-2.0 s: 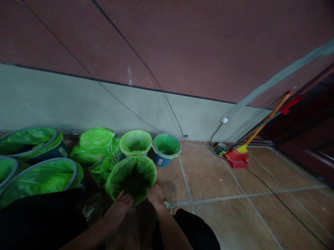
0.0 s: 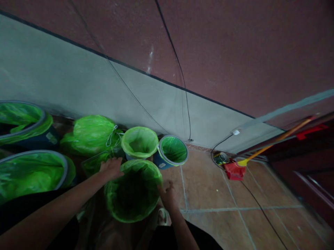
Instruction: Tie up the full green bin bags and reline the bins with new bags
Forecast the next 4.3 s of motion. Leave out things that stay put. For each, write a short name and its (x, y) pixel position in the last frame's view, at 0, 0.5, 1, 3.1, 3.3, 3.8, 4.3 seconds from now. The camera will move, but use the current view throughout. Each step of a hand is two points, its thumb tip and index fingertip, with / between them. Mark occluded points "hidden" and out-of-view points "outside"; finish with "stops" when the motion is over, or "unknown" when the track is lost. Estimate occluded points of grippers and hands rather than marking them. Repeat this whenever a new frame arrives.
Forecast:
small bin with green liner: (134, 190) (133, 192) (134, 194) (132, 198) (132, 198) (130, 190) (128, 189)
left hand: (123, 172)/(123, 162) (142, 161)/(141, 164) (137, 164)/(139, 164) (138, 166)/(139, 168) (137, 166)/(140, 166) (132, 164)/(134, 156) (137, 161)/(140, 157)
right hand: (160, 187)/(166, 181) (150, 164)/(148, 165) (150, 173)/(151, 167) (148, 170)/(147, 170) (148, 170)/(147, 171) (158, 182)/(155, 184) (158, 170)/(156, 167)

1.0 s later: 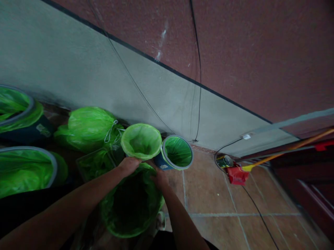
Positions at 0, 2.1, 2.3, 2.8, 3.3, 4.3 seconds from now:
small bin with green liner: (132, 200) (130, 205) (130, 206) (128, 197) stops
left hand: (137, 166)/(139, 166) (139, 169)/(139, 171) (138, 169)/(140, 168) (131, 167)/(134, 157) (137, 164)/(141, 159) (135, 161)/(139, 161)
right hand: (151, 176)/(153, 169) (149, 173)/(148, 172) (149, 173)/(148, 173) (159, 187)/(156, 189) (161, 175)/(159, 172) (151, 179)/(156, 170)

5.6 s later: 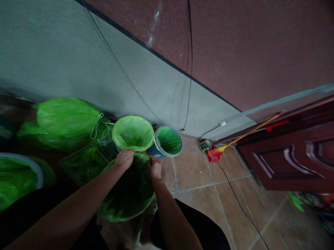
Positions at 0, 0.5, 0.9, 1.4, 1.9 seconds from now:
left hand: (130, 155)/(133, 156) (127, 158)/(132, 150) (122, 158)/(122, 150) (125, 154)/(123, 155) (126, 158)/(124, 160)
right hand: (148, 162)/(149, 157) (147, 166)/(155, 157) (155, 177)/(154, 178) (153, 187)/(161, 182) (147, 160)/(144, 159)

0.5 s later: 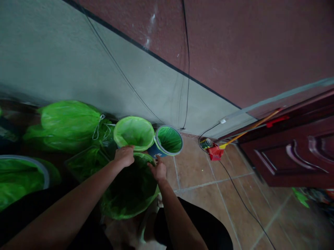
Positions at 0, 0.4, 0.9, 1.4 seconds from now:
left hand: (129, 157)/(133, 149) (124, 158)/(124, 149) (126, 153)/(125, 154) (128, 158)/(125, 160)
right hand: (149, 165)/(156, 156) (157, 176)/(156, 177) (155, 185)/(163, 180) (148, 159)/(146, 158)

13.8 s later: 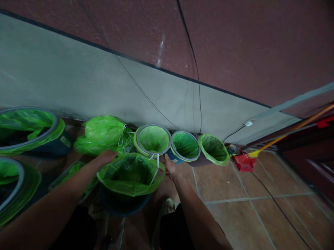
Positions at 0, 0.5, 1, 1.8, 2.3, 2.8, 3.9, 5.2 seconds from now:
green drawstring bin bag: (131, 174) (131, 174) (131, 169) (130, 170) (129, 170) (128, 172) (130, 177) (136, 187)
left hand: (117, 153)/(116, 159) (116, 154)/(119, 154) (109, 148)/(109, 145) unknown

